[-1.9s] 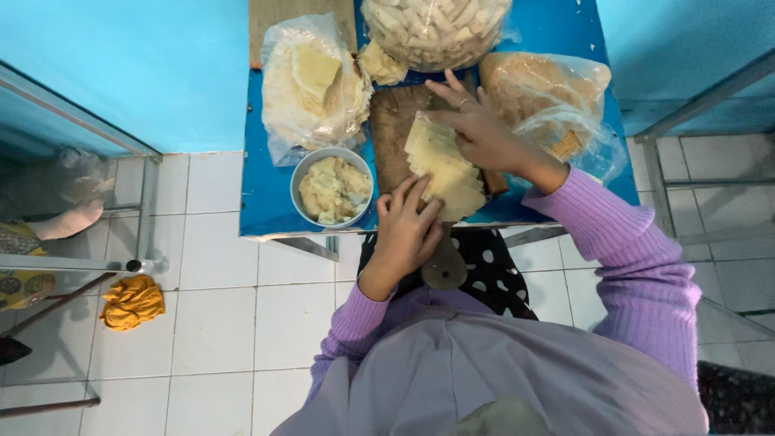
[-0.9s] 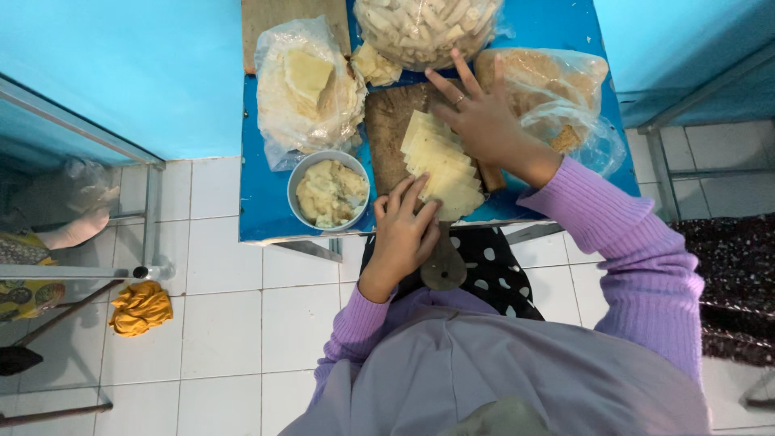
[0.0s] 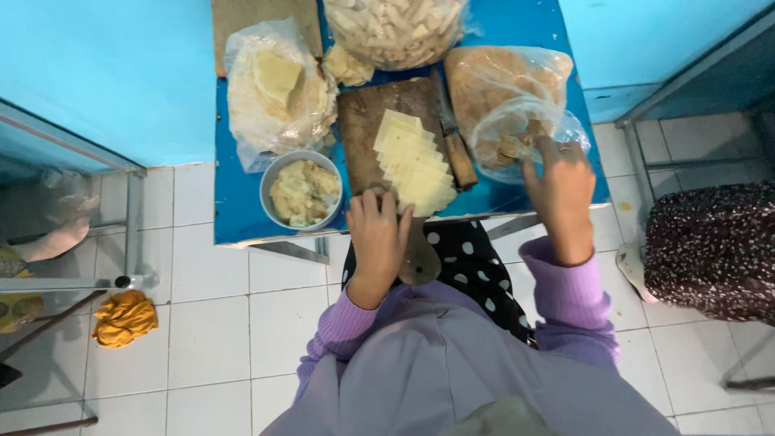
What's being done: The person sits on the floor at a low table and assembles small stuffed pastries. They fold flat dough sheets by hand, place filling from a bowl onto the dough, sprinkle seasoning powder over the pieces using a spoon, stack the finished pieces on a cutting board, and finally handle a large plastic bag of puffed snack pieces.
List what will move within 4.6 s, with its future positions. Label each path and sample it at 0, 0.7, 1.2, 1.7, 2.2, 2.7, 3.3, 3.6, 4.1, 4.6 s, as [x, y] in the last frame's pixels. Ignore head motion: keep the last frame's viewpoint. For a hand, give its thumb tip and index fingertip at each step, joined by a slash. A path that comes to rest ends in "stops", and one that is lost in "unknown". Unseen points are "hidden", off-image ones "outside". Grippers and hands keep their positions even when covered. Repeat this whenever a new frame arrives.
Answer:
small cream plastic spoon: [518, 149] [535, 145] [524, 157] [521, 178] [428, 199] [427, 193] [531, 145] stops
pale yellow dough sheet: [429, 194] [429, 194] [429, 194] [418, 202] [415, 206] stops
left hand: [410, 210]/[392, 200] [406, 208]/[393, 204] [402, 205]/[394, 202] [392, 212]/[385, 213] [389, 208]/[383, 210] [391, 207]/[385, 207] [399, 216]/[398, 207] stops
right hand: [525, 160]/[537, 139] [541, 149]/[555, 130] [540, 158]/[556, 140] [540, 183]/[560, 168] [451, 203]/[463, 190] [450, 198]/[462, 183] [532, 158]/[557, 138] [429, 218]/[444, 194] [420, 211]/[430, 191] [421, 225]/[416, 195]

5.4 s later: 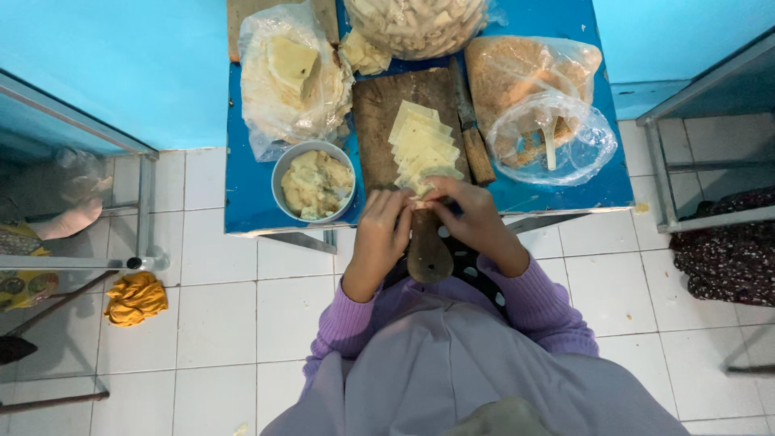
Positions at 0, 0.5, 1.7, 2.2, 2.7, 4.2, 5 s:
small cream plastic spoon: [550, 142] [550, 142] [550, 142] [550, 142] hidden [534, 148] [455, 193]
pale yellow dough sheet: [420, 197] [418, 197] [415, 173] [439, 166] hidden hidden hidden
pale yellow dough sheet: hidden hidden hidden hidden [437, 182] [437, 182] [428, 198]
left hand: [409, 208]/[411, 198] [412, 212]/[410, 202] [407, 178]/[404, 163] [417, 186]/[396, 150] [412, 187]/[396, 171] [417, 182]/[409, 171] [412, 201]/[402, 188]
right hand: [430, 205]/[427, 180] [429, 208]/[423, 182] [420, 179]/[416, 160] [447, 171]/[452, 125] unknown

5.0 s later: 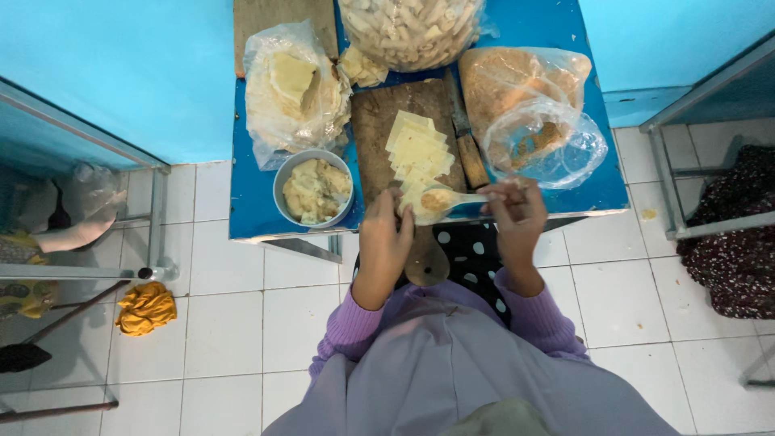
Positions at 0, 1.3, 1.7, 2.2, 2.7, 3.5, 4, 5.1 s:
small cream plastic spoon: [452, 199] [561, 154] [540, 154] stops
pale yellow dough sheet: [425, 203] [428, 201] [430, 203] [428, 199] [425, 204] [420, 201] [420, 199] [409, 178]
left hand: [409, 207]/[399, 194] [412, 211]/[408, 199] [416, 214]/[417, 203] [418, 221]/[422, 207] [418, 221]/[420, 206] [414, 210]/[415, 201] [415, 210]/[416, 201] [407, 193]/[400, 167]
right hand: [496, 191]/[506, 181] [591, 162]/[615, 154] [452, 211]/[461, 188] [442, 208]/[453, 181] [435, 225]/[430, 203] [432, 205]/[431, 184] [428, 204]/[425, 177] [424, 179]/[424, 163]

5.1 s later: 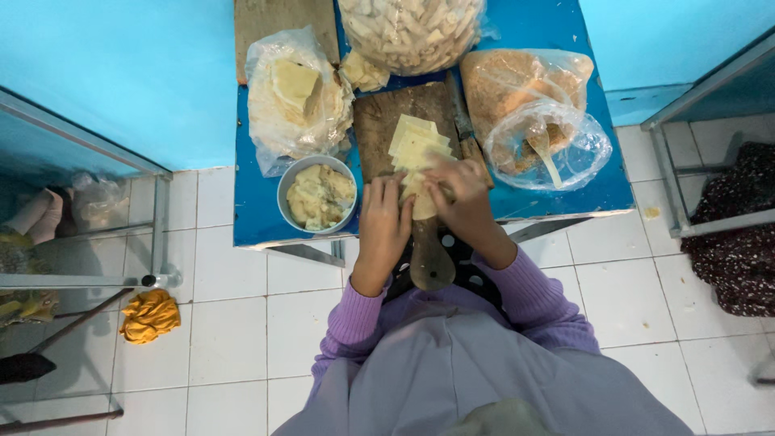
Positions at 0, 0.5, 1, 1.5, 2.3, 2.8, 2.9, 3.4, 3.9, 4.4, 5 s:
small cream plastic spoon: [545, 155] [545, 155] [545, 155] [545, 155] [560, 159] [446, 196] [438, 198] [439, 194] [539, 154] stops
pale yellow dough sheet: [413, 182] [433, 183] hidden hidden hidden hidden hidden hidden hidden hidden hidden
left hand: [412, 197]/[404, 171] [424, 197]/[406, 169] [411, 201]/[398, 188] [411, 207]/[396, 202] [398, 205]/[381, 185] [398, 209]/[385, 192] [399, 210]/[384, 192] [400, 208]/[391, 196] [407, 216]/[410, 204] stops
right hand: [428, 182]/[428, 167] [447, 192]/[454, 143] [520, 21]/outside [548, 174]/[569, 151] [599, 171]/[620, 148] [487, 189]/[498, 169] [478, 194]/[489, 175] [490, 202]/[502, 188] [552, 176]/[577, 156] [443, 199]/[452, 166] [425, 221]/[426, 191]

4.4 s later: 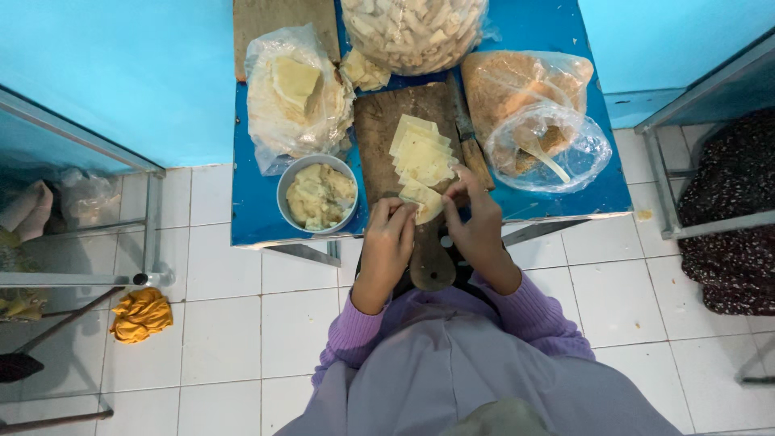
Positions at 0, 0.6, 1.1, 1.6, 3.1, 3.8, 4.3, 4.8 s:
pale yellow dough sheet: [423, 202] [419, 202] [417, 202] [414, 200] [412, 178] [526, 18] hidden hidden
left hand: [411, 217]/[413, 206] [411, 219]/[412, 205] [413, 219]/[413, 205] [410, 213]/[409, 204] [407, 192]/[398, 167] [414, 183]/[401, 163] [406, 177]/[395, 170] [411, 170]/[406, 168]
right hand: [442, 199]/[451, 167] [424, 222]/[426, 191] [427, 219]/[426, 191] [422, 208]/[420, 188] [423, 175]/[424, 155] [505, 47]/[557, 16] [549, 125]/[565, 113] [550, 156]/[565, 138]

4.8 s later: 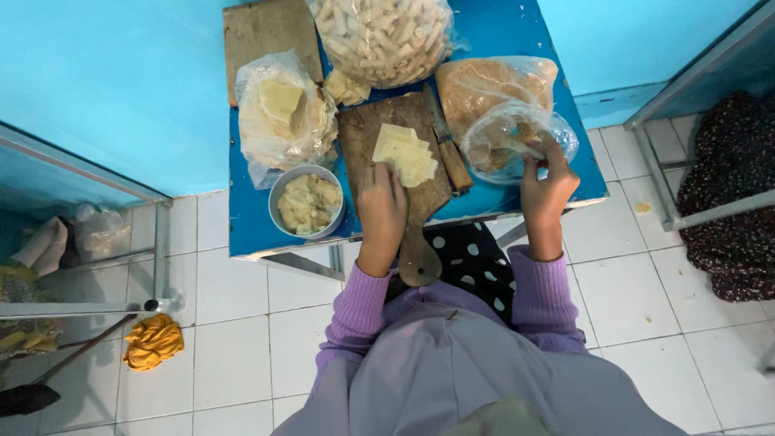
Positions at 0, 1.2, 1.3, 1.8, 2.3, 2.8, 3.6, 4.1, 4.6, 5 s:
small cream plastic spoon: [518, 145] [457, 185] [431, 193] [419, 201] [469, 174] [519, 148] stops
pale yellow dough sheet: [414, 167] [409, 201] [406, 203] [406, 201] [409, 200] [408, 200] [401, 198] stops
left hand: [396, 175]/[391, 174] [391, 211]/[383, 195] [390, 211]/[382, 194] [388, 206]/[377, 190] [394, 211]/[396, 202] [401, 213]/[403, 203] [399, 215]/[397, 202] [405, 223]/[400, 204] [401, 216]/[400, 205] [397, 209]/[398, 201]
right hand: [528, 153]/[539, 135] [502, 181]/[509, 168] [473, 188]/[478, 174] [464, 207]/[466, 208] [512, 168]/[528, 151] [428, 197]/[426, 170] [409, 217]/[408, 188] [416, 209]/[413, 187] [414, 216]/[409, 198] [413, 204]/[406, 178]

